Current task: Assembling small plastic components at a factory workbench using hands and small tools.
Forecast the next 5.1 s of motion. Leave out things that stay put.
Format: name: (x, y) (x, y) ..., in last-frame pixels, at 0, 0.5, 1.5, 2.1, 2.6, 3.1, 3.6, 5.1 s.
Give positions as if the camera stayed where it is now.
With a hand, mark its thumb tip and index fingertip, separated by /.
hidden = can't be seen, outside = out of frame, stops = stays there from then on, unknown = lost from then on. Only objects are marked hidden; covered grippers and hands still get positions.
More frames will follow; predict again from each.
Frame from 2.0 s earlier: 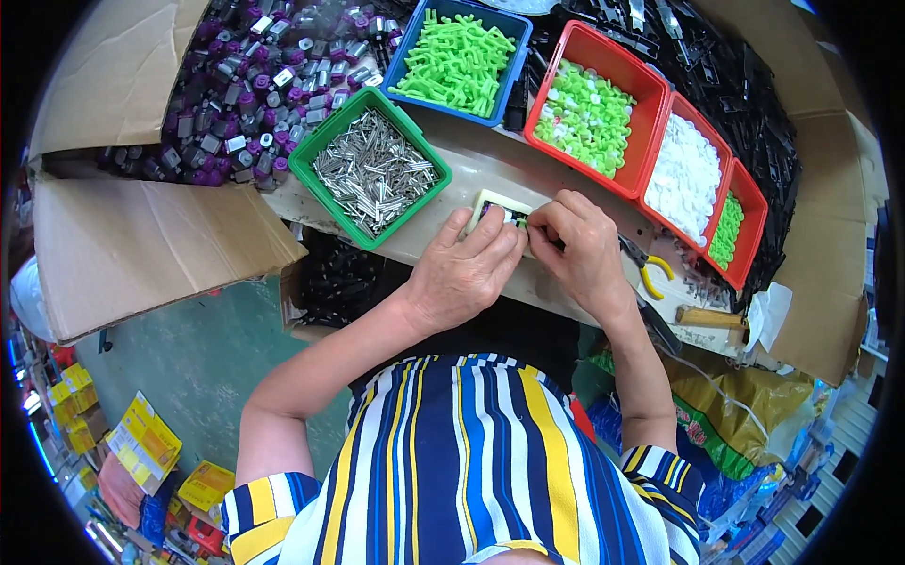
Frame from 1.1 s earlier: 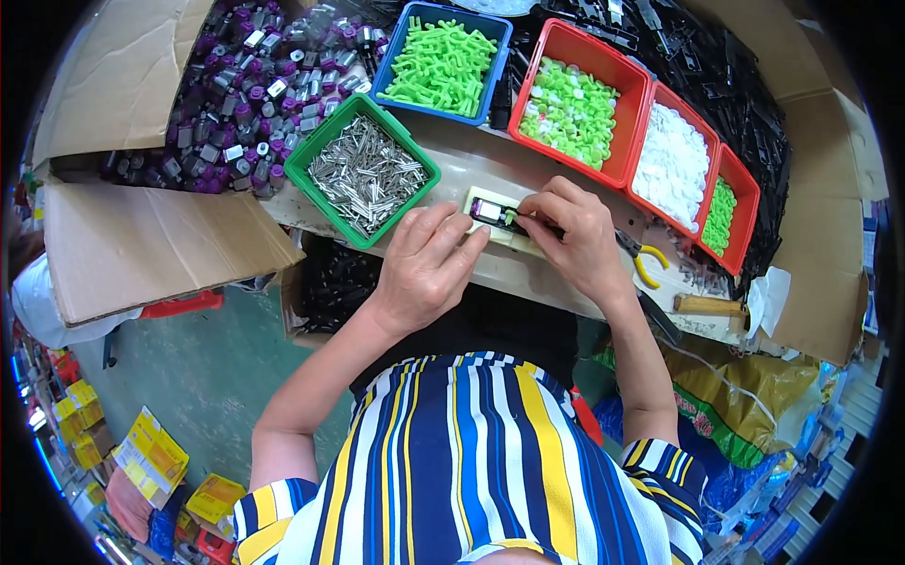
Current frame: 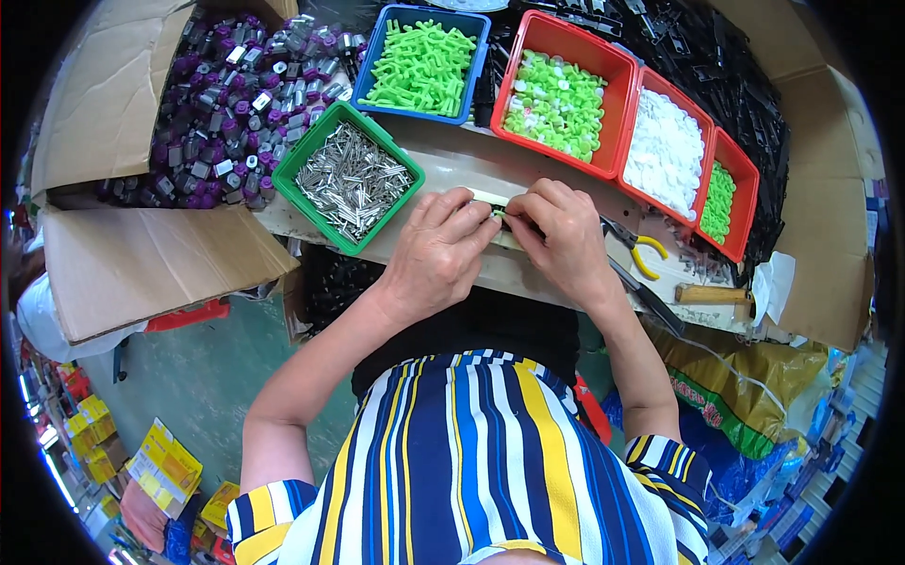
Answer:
thin metal axle pin: hidden hidden hidden hidden hidden hidden (360, 170) (516, 225)
left hand: (471, 249)/(495, 222) (468, 251)/(491, 223) (468, 246)/(492, 223) (467, 249)/(495, 225) (470, 248)/(492, 221) (352, 184)/(344, 175) (351, 171)/(345, 169) (510, 229)/(500, 219)
right hand: (515, 220)/(518, 213) (510, 221)/(510, 212) (513, 222)/(517, 212) (512, 224)/(516, 214) (544, 213)/(544, 203) (659, 166)/(661, 157) (636, 159)/(637, 151) (528, 225)/(533, 220)

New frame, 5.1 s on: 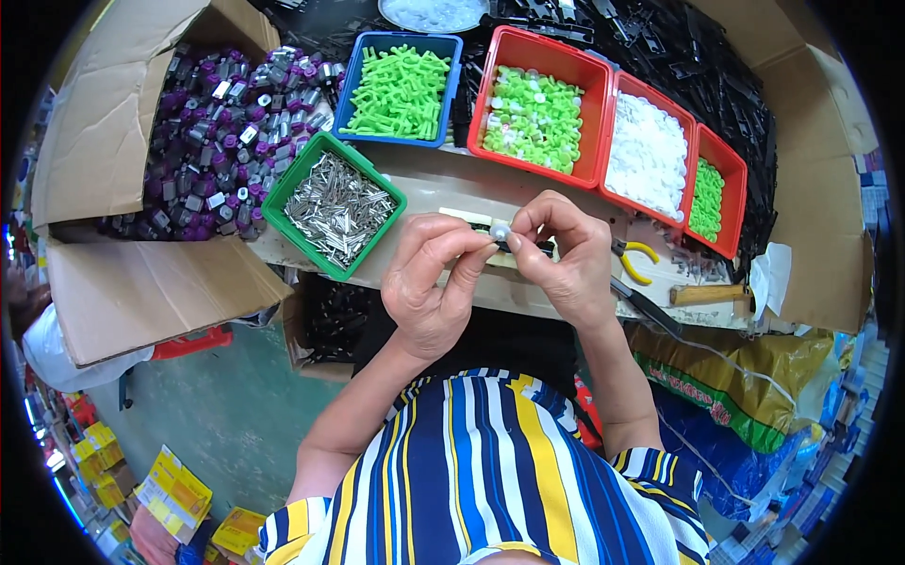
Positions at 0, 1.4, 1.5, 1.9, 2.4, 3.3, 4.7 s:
small white plastic gear: (499, 232) (506, 240) (507, 245) (506, 253) (499, 248) (489, 245) hidden
left hand: (491, 247)/(480, 238) (490, 238)/(488, 235) (496, 242)/(493, 239) (499, 243)/(501, 239) (503, 270)/(496, 224) (482, 273)/(490, 255) (470, 276)/(487, 251)
right hand: (510, 241)/(515, 236) (523, 238)/(520, 218) (521, 245)/(515, 227) (517, 256)/(516, 245) (513, 255)/(514, 244) (502, 251)/(505, 241) (573, 228)/(567, 210)

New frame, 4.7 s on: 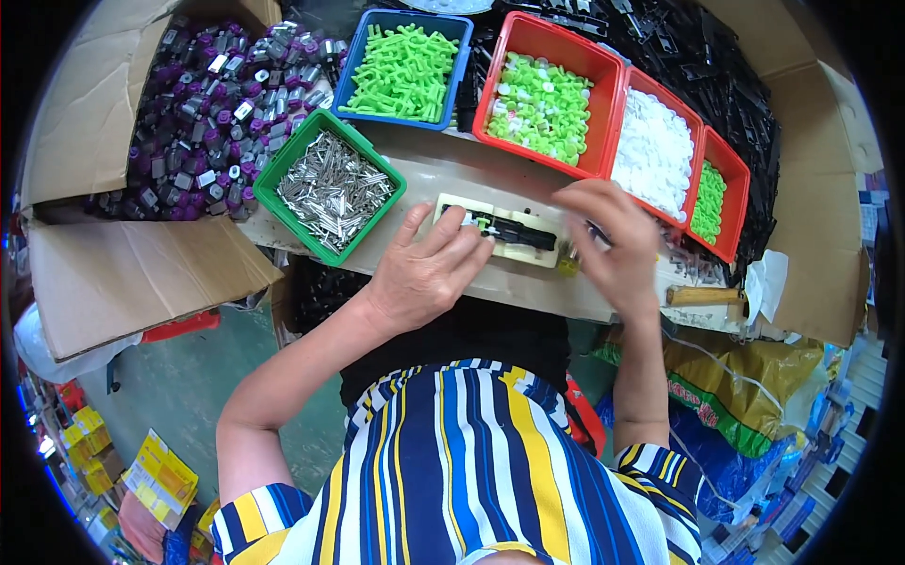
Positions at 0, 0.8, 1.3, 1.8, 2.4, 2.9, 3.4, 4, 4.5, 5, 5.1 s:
small green plastic gear: hidden hidden hidden (649, 221) (525, 249) (528, 244) (524, 244) (519, 244) (513, 252) (500, 253) (499, 252)
thin metal axle pin: hidden hidden (393, 210) (450, 231) (526, 261) (525, 256) (521, 255) (517, 255) (510, 262) (500, 260) (499, 259)
left hand: (463, 266)/(482, 241) (335, 194)/(332, 185) (381, 220)/(380, 211) (498, 259)/(507, 252) (496, 279)/(522, 266) (496, 289)/(515, 259) (492, 289)/(512, 262) (482, 276)/(512, 262) (497, 272)/(501, 246) (491, 269)/(498, 239) (489, 265)/(496, 236)
right hand: (572, 221)/(567, 202) (689, 208)/(693, 203) (686, 217)/(687, 209) (653, 224)/(654, 219) (528, 258)/(535, 245) (530, 252)/(538, 240) (525, 255)/(532, 243) (519, 253)/(526, 242) (524, 265)/(529, 257) (514, 265)/(516, 255) (516, 262)/(518, 252)

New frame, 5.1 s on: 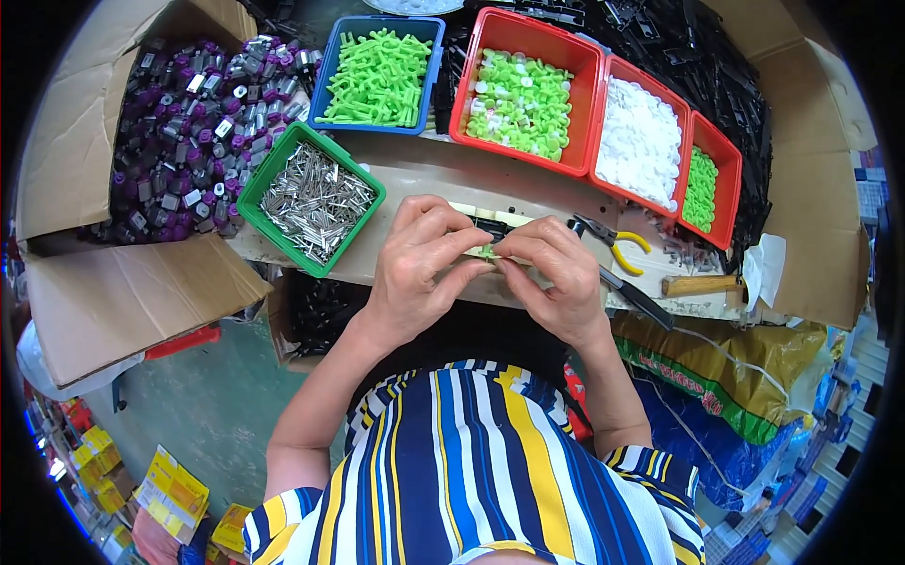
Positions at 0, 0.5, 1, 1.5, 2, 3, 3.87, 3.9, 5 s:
small green plastic gear: (486, 253) (487, 228) stops
green plastic rod: hidden hidden hidden hidden hidden (384, 104) (376, 17) (373, 11) outside
left hand: (479, 266)/(484, 237) (464, 251)/(471, 220) (467, 262)/(478, 243) (468, 266)/(475, 243) (461, 266)/(473, 242) (383, 111)/(375, 97) (366, 15)/(360, 13) (365, 7)/(362, 2) outside
right hand: (506, 262)/(507, 252) (501, 240)/(502, 229) (504, 239)/(502, 228) (509, 239)/(497, 219) (524, 250)/(509, 226) (661, 245)/(664, 232) (668, 242)/(675, 226) (669, 241)/(675, 226) (664, 236)/(670, 219)

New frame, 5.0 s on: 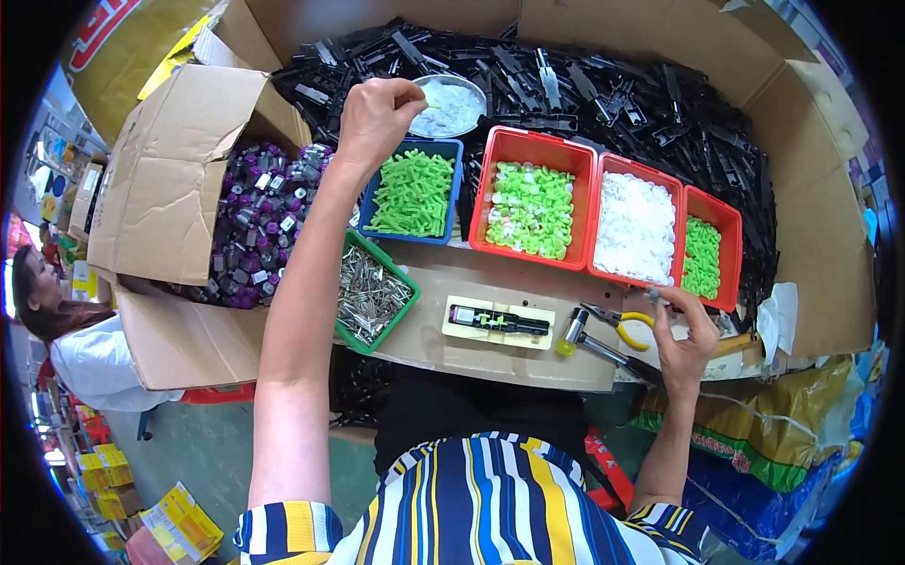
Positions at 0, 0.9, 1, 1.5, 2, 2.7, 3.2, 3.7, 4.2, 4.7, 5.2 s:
green plastic rod: (433, 103) (455, 140) (479, 195) (490, 287) (496, 299) (496, 304) (504, 318) stops
gray plastic slider: (652, 294) (619, 282) (593, 275) (526, 285) (522, 302) (516, 304) (523, 317) (528, 316) stops
left hand: (423, 103)/(422, 97) (438, 146)/(435, 136) (456, 198)/(453, 187) (475, 287)/(475, 272) (485, 286)/(492, 278) (484, 300)/(487, 289) (495, 308)/(494, 301) (488, 313)/(483, 295) (489, 352)/(498, 331) stops
right hand: (663, 311)/(667, 295) (631, 295)/(635, 279) (605, 285)/(608, 268) (549, 294)/(549, 273) (549, 310)/(543, 300) (542, 325)/(541, 299) (536, 337)/(538, 308) (543, 338)/(549, 314) stops

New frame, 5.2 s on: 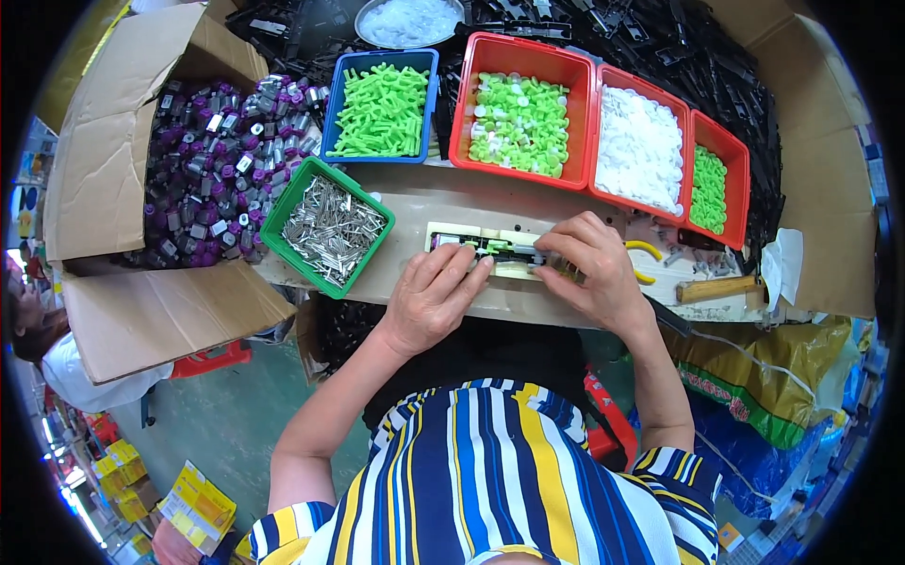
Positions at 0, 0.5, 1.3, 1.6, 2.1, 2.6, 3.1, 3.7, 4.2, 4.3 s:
long black plastic casing half: hidden hidden hidden hidden (567, 29) (594, 44) (472, 153) (564, 230) (522, 307) (522, 305)
left hand: (475, 285)/(490, 261) (476, 284)/(486, 261) (476, 285)/(486, 260) (471, 289)/(480, 265) (461, 292)/(466, 269) (445, 216)/(448, 170) (488, 176)/(475, 111) (521, 254)/(514, 179) (483, 267)/(501, 234) (484, 267)/(503, 237)
right hand: (543, 273)/(544, 246) (540, 274)/(540, 249) (544, 268)/(543, 249) (549, 264)/(548, 241) (565, 23)/(582, 20) (614, 40)/(636, 47) (465, 224)/(475, 118) (586, 265)/(588, 220) (558, 318)/(549, 290) (556, 318)/(547, 289)

